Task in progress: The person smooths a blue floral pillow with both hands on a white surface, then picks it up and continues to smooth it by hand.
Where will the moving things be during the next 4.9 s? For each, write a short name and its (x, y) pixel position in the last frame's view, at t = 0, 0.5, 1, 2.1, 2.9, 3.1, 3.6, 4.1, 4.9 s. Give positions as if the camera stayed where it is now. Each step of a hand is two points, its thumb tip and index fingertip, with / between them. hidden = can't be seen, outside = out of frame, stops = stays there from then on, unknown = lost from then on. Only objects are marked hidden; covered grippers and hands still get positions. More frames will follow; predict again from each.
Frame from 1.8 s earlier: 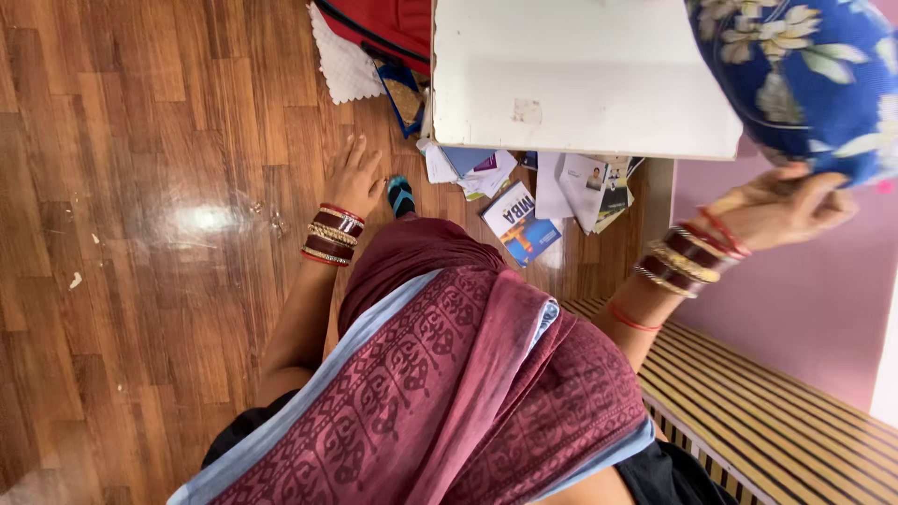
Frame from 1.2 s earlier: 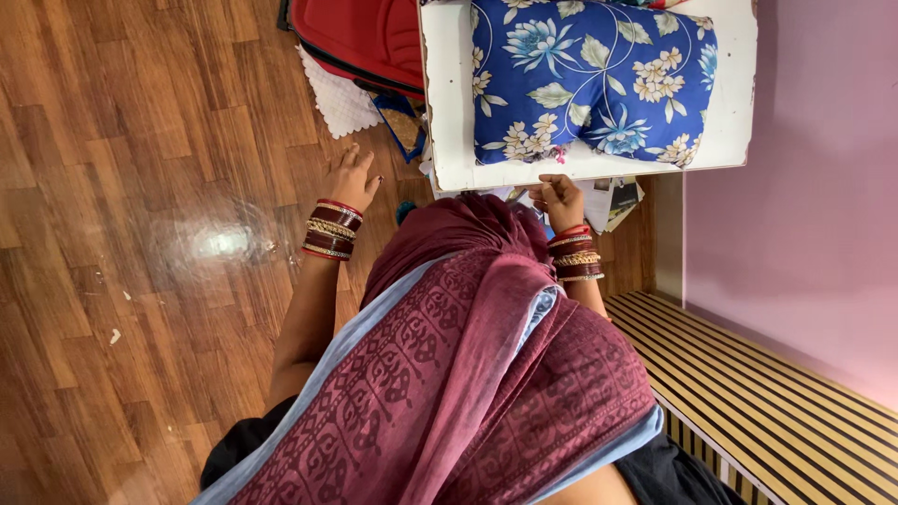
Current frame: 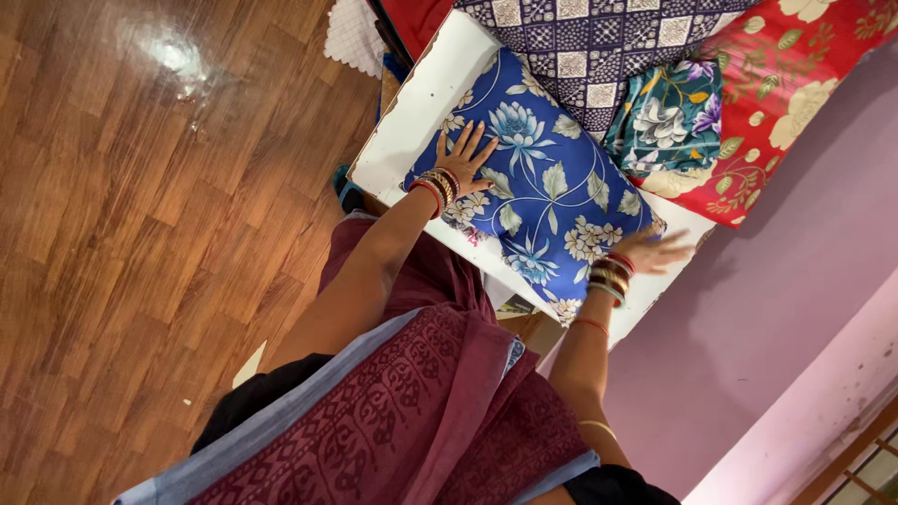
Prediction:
left hand: (492, 186)/(498, 140) (466, 148)/(444, 118) (582, 245)/(623, 209) (496, 84)/(475, 55) (567, 216)/(582, 173) (509, 178)/(511, 133) (542, 186)/(553, 142) (513, 187)/(527, 150) (498, 192)/(517, 157)
right hand: (657, 217)/(690, 228) (569, 188)/(600, 171) (568, 210)/(602, 192) (575, 206)/(600, 187) (576, 203)/(602, 187) (574, 202)/(598, 186) (578, 202)/(604, 186) (576, 139)/(620, 127) (544, 231)/(573, 214)

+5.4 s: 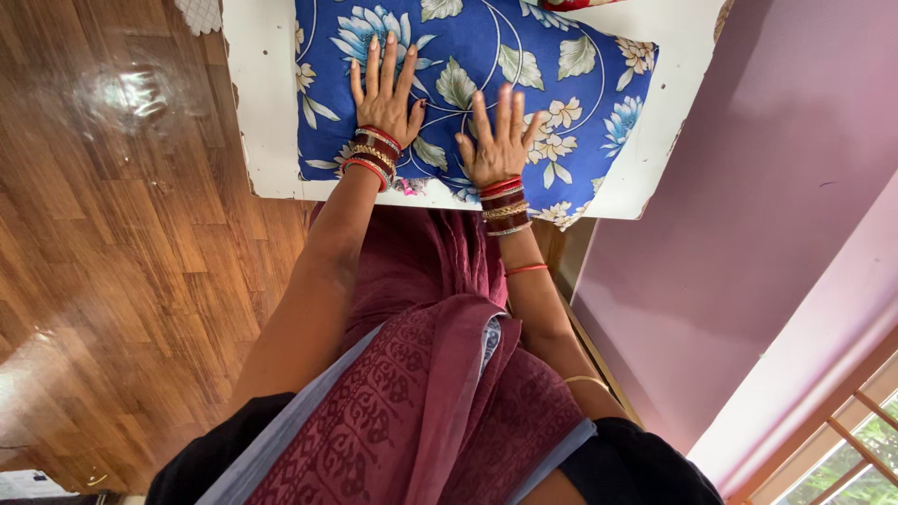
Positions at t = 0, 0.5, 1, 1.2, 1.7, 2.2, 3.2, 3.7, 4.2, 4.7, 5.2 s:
blue floral pillow: (466, 98) (466, 98) (466, 98) (466, 98) (466, 98) (466, 98) (454, 84) (460, 91) (421, 88) (458, 100) (458, 100)
left hand: (420, 98)/(411, 44) (418, 96)/(409, 46) (491, 104)/(471, 52) (601, 172)/(619, 129) (373, 97)/(360, 47) (392, 141)/(392, 95) (359, 159)/(359, 153) (348, 171)/(357, 166) (317, 184)/(325, 175) (312, 184)/(288, 152) (347, 38)/outside
right hand: (469, 125)/(502, 82) (609, 103)/(659, 91) (558, 90)/(587, 56) (547, 86)/(581, 56) (569, 80)/(599, 47) (567, 71)/(598, 39) (389, 185)/(386, 161) (377, 183)/(399, 155) (376, 165)/(380, 154) (353, 205)/(341, 184) (338, 117)/(365, 73)

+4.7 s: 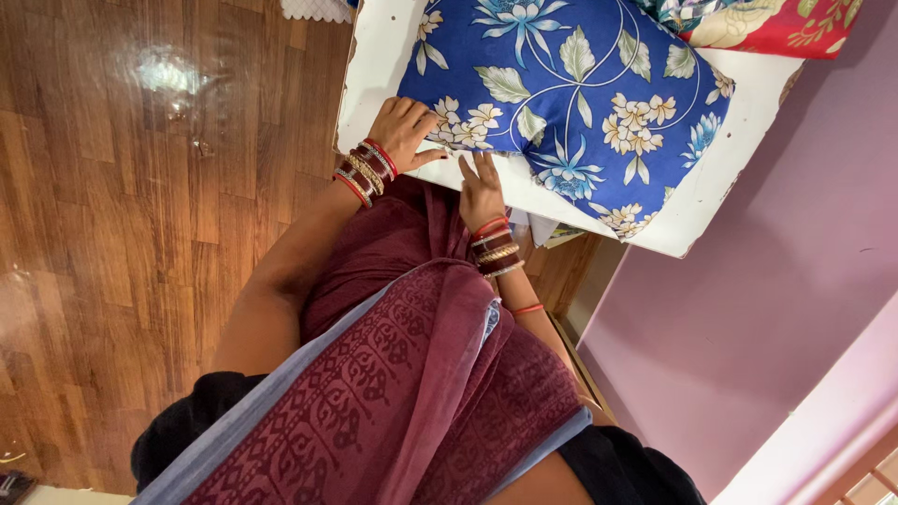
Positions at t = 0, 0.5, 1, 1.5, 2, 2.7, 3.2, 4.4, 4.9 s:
left hand: (442, 151)/(431, 119) (518, 33)/outside (525, 62)/(536, 14) (522, 63)/(534, 17) (528, 62)/(540, 18) (539, 57)/(547, 10) (535, 61)/(547, 14) (626, 122)/(646, 73) (641, 126)/(680, 89)
right hand: (467, 181)/(465, 158) (475, 101)/(512, 69) (671, 148)/(728, 137) (532, 198)/(562, 159) (704, 249)/(732, 264) (667, 127)/(712, 106) unknown

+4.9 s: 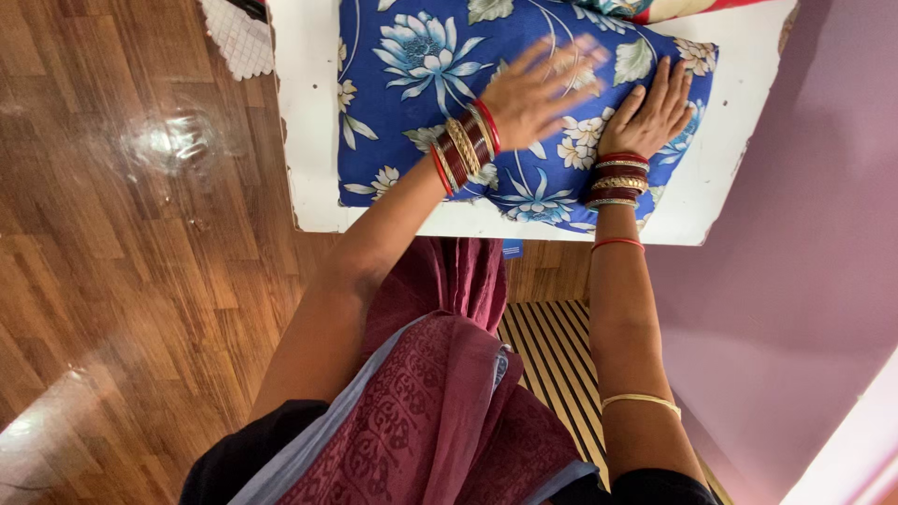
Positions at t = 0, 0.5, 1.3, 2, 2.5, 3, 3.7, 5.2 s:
right hand: (640, 84)/(665, 55) (644, 78)/(670, 51) (637, 70)/(664, 42) (631, 71)/(656, 43) (634, 70)/(660, 42) (632, 74)/(657, 47) (508, 65)/(550, 6) (668, 82)/(717, 69)

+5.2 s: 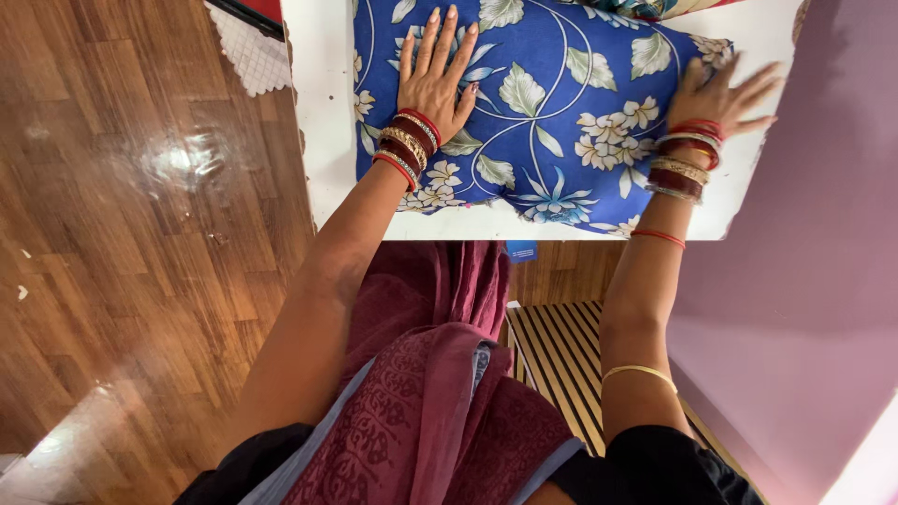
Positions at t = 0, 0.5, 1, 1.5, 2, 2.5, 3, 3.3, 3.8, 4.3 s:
left hand: (473, 78)/(475, 21) (470, 82)/(468, 32) (462, 78)/(455, 29) (460, 76)/(454, 27) (455, 72)/(451, 21) (447, 66)/(450, 17) (450, 67)/(450, 20) (449, 64)/(447, 14) (450, 63)/(451, 13) (455, 67)/(458, 11)
right hand: (700, 59)/(754, 39) (677, 141)/(719, 134) (600, 190)/(638, 165) (444, 182)/(471, 141) (527, 84)/(571, 44) (536, 104)/(576, 61) (417, 232)/(416, 206) (574, 166)/(606, 126) (524, 141)/(563, 97) (639, 73)/(690, 39)

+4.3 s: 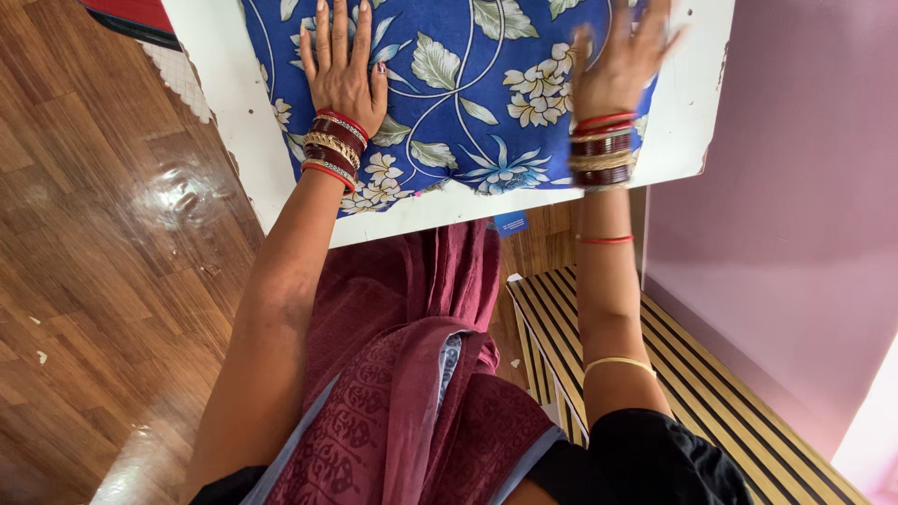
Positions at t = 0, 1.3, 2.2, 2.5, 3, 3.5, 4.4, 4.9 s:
blue floral pillow: (452, 87) (452, 87) (454, 66) (443, 104) (449, 94) (440, 82) stops
left hand: (376, 64)/(362, 5) (303, 80)/(244, 62) outside (274, 53)/(275, 70) (210, 158)/(190, 117) (452, 170)/(415, 106) (572, 149)/(575, 88) (435, 27)/outside
right hand: (568, 28)/outside outside outside (621, 16)/(634, 39) (770, 164)/(810, 130) (592, 70)/(623, 39) (569, 66)/(603, 28) (578, 67)/(607, 27)

